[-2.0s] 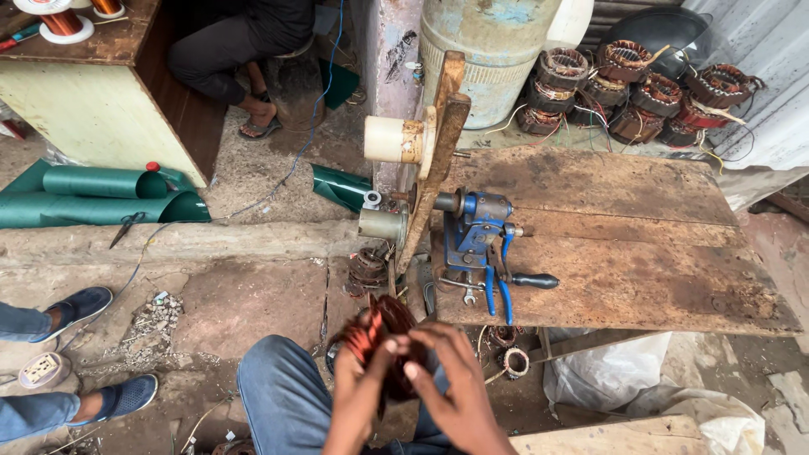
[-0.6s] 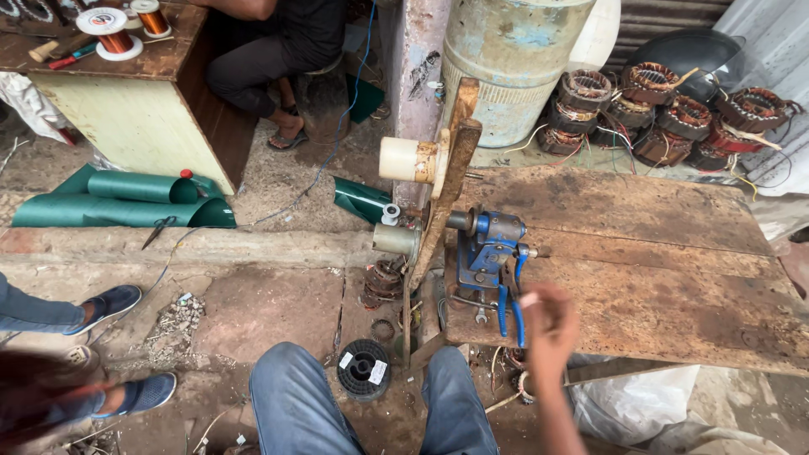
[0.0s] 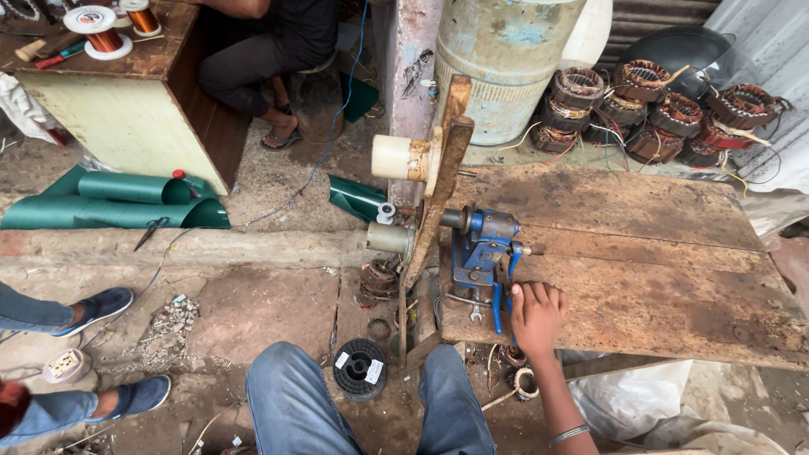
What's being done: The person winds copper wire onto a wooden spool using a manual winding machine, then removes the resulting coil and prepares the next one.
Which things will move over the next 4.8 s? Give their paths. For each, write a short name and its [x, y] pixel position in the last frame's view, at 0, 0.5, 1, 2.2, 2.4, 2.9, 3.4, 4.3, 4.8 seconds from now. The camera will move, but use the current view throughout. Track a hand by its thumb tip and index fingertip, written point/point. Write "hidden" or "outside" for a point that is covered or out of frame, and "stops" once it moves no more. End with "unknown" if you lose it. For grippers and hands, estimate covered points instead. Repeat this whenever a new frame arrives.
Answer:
bundle of copper wire coils: [11, 407] hidden hidden hidden hidden hidden outside stops
wooden winding arm with two spools: [439, 190] [439, 190] [434, 208] [425, 200] [422, 221] [421, 216] [423, 238] [431, 222] [434, 243]
blue crank handle with black grip: [531, 296] [545, 299] [538, 302] [547, 260] [551, 254] [561, 227] [563, 206] [555, 189] [549, 191]
copper wire winding: hidden hidden hidden hidden hidden [401, 197] [395, 241] [410, 218] [405, 237]
left hand: [267, 322]/[265, 293] [234, 281]/[208, 252] [374, 306]/[381, 328] [379, 360]/[378, 383] [378, 359]/[379, 384] [373, 359]/[379, 387] [379, 361]/[380, 390] stops
right hand: [517, 288]/[518, 291] [515, 286]/[526, 261] [514, 295]/[518, 269] [522, 256]/[522, 245] [538, 235]/[539, 232] [567, 188]/[566, 198] [570, 172]/[567, 185] [555, 163]/[559, 172] [540, 171]/[548, 179]

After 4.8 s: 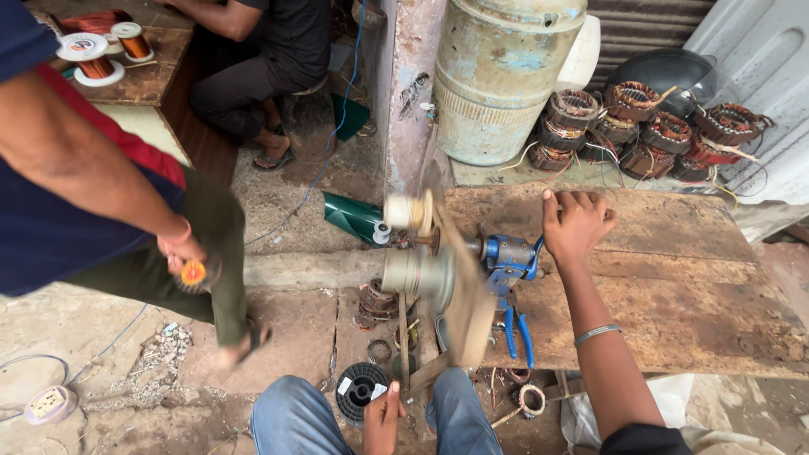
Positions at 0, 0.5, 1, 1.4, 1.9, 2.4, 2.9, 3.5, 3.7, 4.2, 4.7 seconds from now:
wooden winding arm with two spools: [447, 268] [441, 271] [448, 272] [455, 247] [453, 245] [449, 245] [441, 241] [451, 227] [450, 225] [445, 268] [440, 243]
blue crank handle with black grip: [569, 217] [562, 220] [560, 225] [559, 222] [557, 224] [556, 225] [554, 226] [550, 231] [550, 232] [546, 240] [545, 250]
copper wire winding: [412, 259] [413, 268] [417, 260] [422, 241] [419, 242] [415, 241] [409, 234] [417, 228] [417, 225] [414, 260] [410, 231]
right hand: [549, 193]/[556, 200] [537, 200]/[548, 201] [535, 203]/[546, 205] [536, 203]/[547, 206] [536, 203]/[545, 205] [534, 206]/[545, 209] [532, 208]/[542, 209] [529, 213]/[535, 214] [530, 215]/[534, 215] [530, 225]/[530, 223] [530, 235]/[531, 232]

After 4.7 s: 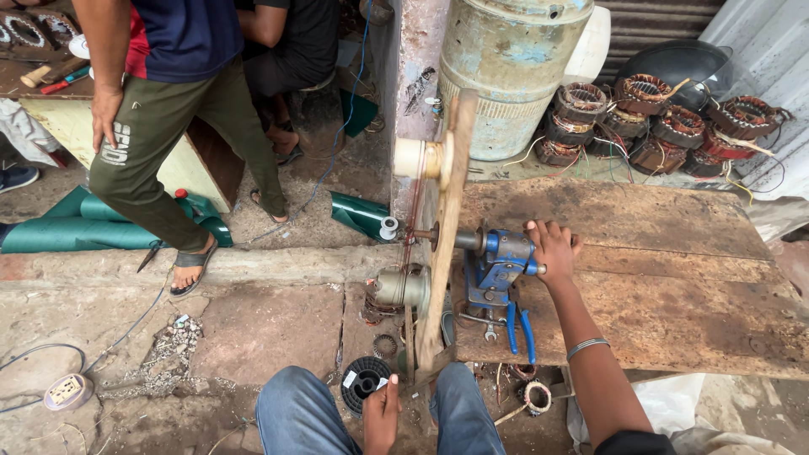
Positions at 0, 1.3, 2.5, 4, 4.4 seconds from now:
wooden winding arm with two spools: [442, 238] [443, 256] [439, 263] [452, 220] [443, 213]
blue crank handle with black grip: [549, 245] [546, 266] [544, 311] [556, 330] [563, 327]
copper wire winding: [412, 225] [417, 252] [409, 242] [415, 213] [414, 207]
right hand: [533, 231]/[534, 227] [527, 240]/[525, 238] [532, 292]/[531, 291] [532, 320]/[535, 290] [539, 320]/[543, 289]

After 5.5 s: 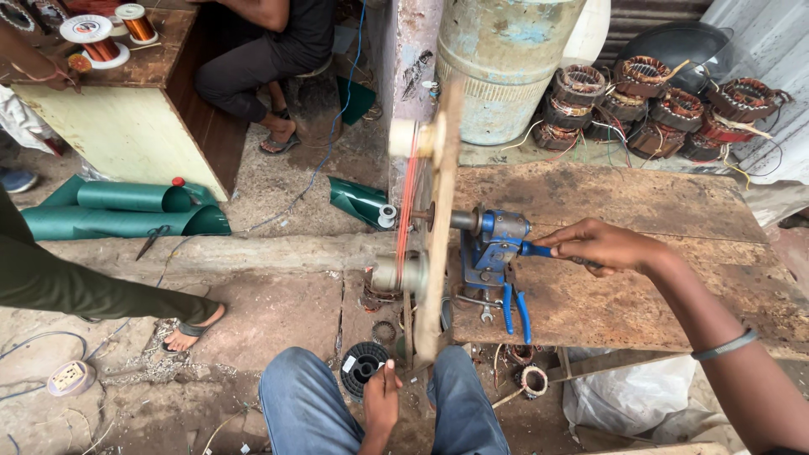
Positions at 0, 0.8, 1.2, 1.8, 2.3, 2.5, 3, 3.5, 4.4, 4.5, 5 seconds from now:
wooden winding arm with two spools: [437, 221] [438, 219] [454, 223] [439, 218] [438, 255] [438, 231] [440, 229] [441, 259] [446, 209] [435, 238] [431, 258]
blue crank handle with black grip: [582, 257] [587, 218] [586, 208] [582, 202] [570, 191] [561, 195] [549, 220] [541, 272] [575, 327] [578, 310] [597, 234]
copper wire winding: [407, 209] [407, 211] [416, 222] [409, 216] [410, 239] [408, 226] [416, 227] [412, 248] [416, 201] [412, 237] [411, 240]
right hand: [553, 253]/[537, 244] [556, 190]/[557, 208] [574, 172]/[566, 192] [570, 167]/[566, 184] [563, 163]/[554, 179] [551, 176]/[550, 177] [533, 211]/[527, 199] [523, 259]/[521, 247] [541, 311]/[557, 310] [555, 298]/[565, 296] [575, 212]/[586, 221]

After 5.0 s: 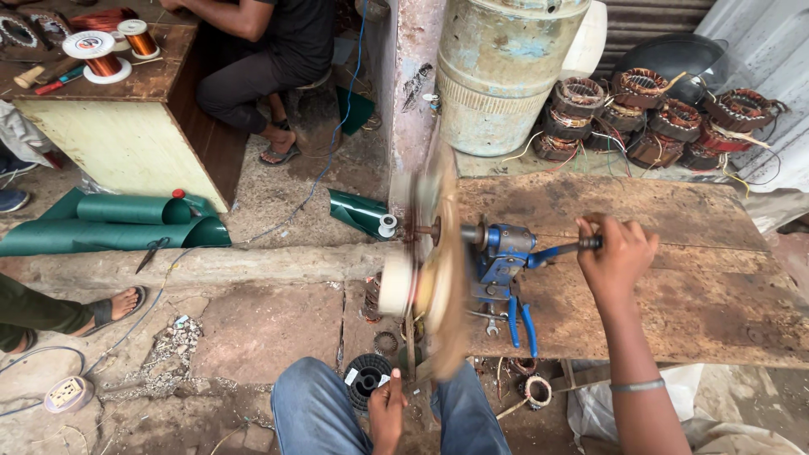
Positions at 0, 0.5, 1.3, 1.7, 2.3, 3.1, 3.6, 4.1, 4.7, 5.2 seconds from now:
wooden winding arm with two spools: [435, 265] [444, 221] [451, 214] [444, 271] [440, 261] [442, 238] [435, 269] [437, 261] [440, 223] [435, 260]
blue crank handle with black grip: [603, 243] [570, 203] [543, 281] [544, 296] [557, 263] [557, 263] [555, 250] [557, 211] [577, 204] [594, 252]
copper wire winding: [413, 246] [413, 218] [419, 214] [414, 255] [407, 236] [413, 237] [406, 247] [406, 235] [414, 207] [407, 240]
left hand: [396, 373]/[400, 404] [395, 373]/[389, 399] [396, 369]/[399, 406] [402, 344]/[408, 375] [407, 426]/[411, 408] [414, 350]/[408, 325] [381, 390]/[404, 394] [347, 366]/[336, 343] [337, 270]/[347, 251] [340, 253]/[365, 239]
right hand: [579, 219]/[590, 228] [546, 199]/[559, 192] [514, 278]/[525, 275] [510, 287]/[529, 275] [434, 434]/[417, 437] [425, 453]/[414, 421] [526, 263]/[523, 235] [546, 217]/[542, 208] [554, 202]/[564, 202] [577, 232]/[577, 232]

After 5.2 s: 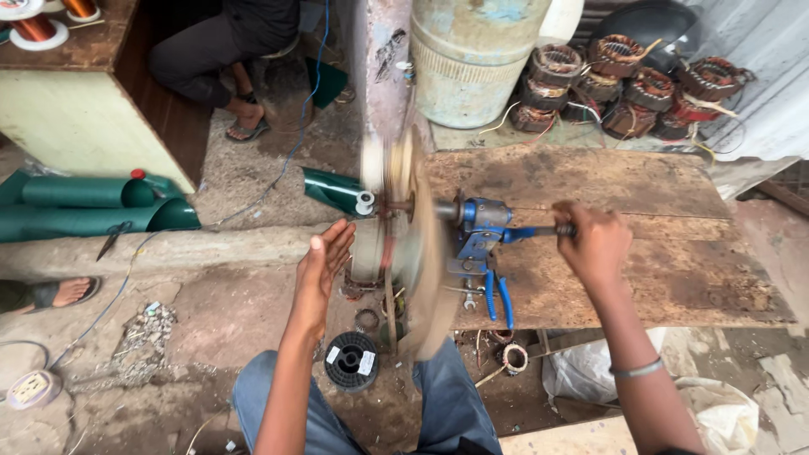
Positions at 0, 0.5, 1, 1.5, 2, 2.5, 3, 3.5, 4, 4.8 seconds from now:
wooden winding arm with two spools: [417, 240] [415, 222] [420, 217] [418, 192] [418, 229] [423, 224] [428, 186] [443, 179] stops
blue crank handle with black grip: [579, 231] [554, 303] [525, 258] [540, 185] [581, 229] [543, 300] [527, 282] [533, 277] stops
copper wire winding: [387, 221] [383, 207] [388, 208] [394, 186] [389, 224] [391, 206] [392, 191] stops
left hand: [316, 236]/[343, 220] [316, 236]/[346, 223] [308, 235]/[342, 222] [310, 236]/[347, 223] [313, 233]/[354, 220] [314, 233]/[354, 219] [316, 248]/[352, 232] [443, 312]/[436, 266] [215, 212]/[182, 208] [428, 275]/[437, 269]
right hand: [561, 210]/[561, 209] [542, 286]/[530, 272] [505, 259]/[514, 252] [525, 181]/[529, 160] [573, 204]/[566, 189] [531, 299]/[527, 277] [516, 283]/[511, 263] stops

